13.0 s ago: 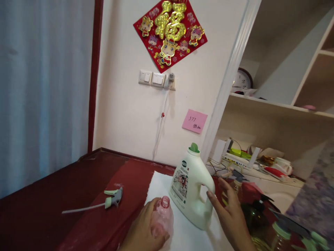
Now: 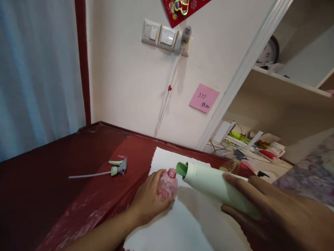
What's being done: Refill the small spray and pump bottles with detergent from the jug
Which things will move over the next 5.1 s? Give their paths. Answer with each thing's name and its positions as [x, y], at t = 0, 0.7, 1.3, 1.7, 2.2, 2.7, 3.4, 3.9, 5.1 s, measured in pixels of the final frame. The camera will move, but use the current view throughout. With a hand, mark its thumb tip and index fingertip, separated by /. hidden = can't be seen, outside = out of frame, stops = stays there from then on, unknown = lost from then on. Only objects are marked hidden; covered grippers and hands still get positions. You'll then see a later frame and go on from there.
pale green detergent jug: hidden [221, 171] [191, 154] [199, 152] stops
pink translucent bottle: [168, 186] [166, 185] [165, 185] [168, 185] [167, 186] [165, 184] [166, 184] [165, 185] [175, 192]
gray and green spray head with tube: [119, 167] [119, 167] [119, 167] [119, 167] [119, 165] [139, 130] [167, 149] [164, 157] [168, 167]
left hand: [170, 197]/[167, 171] [168, 191]/[165, 170] [168, 191]/[164, 169] [166, 183]/[155, 159] [123, 170]/[123, 165] [149, 130]/[147, 127] [179, 156]/[171, 148] [173, 165]/[169, 156] [177, 174]/[173, 165]

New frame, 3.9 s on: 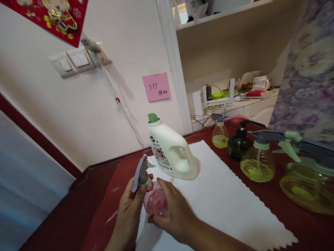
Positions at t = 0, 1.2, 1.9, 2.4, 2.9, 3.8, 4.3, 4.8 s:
pink translucent bottle: [156, 201] [155, 209] stops
gray and green spray head with tube: [142, 174] [145, 184] [141, 185] stops
left hand: [144, 182]/[143, 172] [150, 189]/[150, 179] [151, 186]/[148, 181] [154, 189]/[148, 176] [153, 190]/[151, 179] [154, 188]/[150, 178] [156, 188]/[150, 176] [157, 190]/[150, 177]
right hand: [153, 222]/[158, 180] [144, 181]/[139, 183] [142, 184]/[141, 184] [139, 184]/[139, 184] [141, 183]/[141, 181] stops

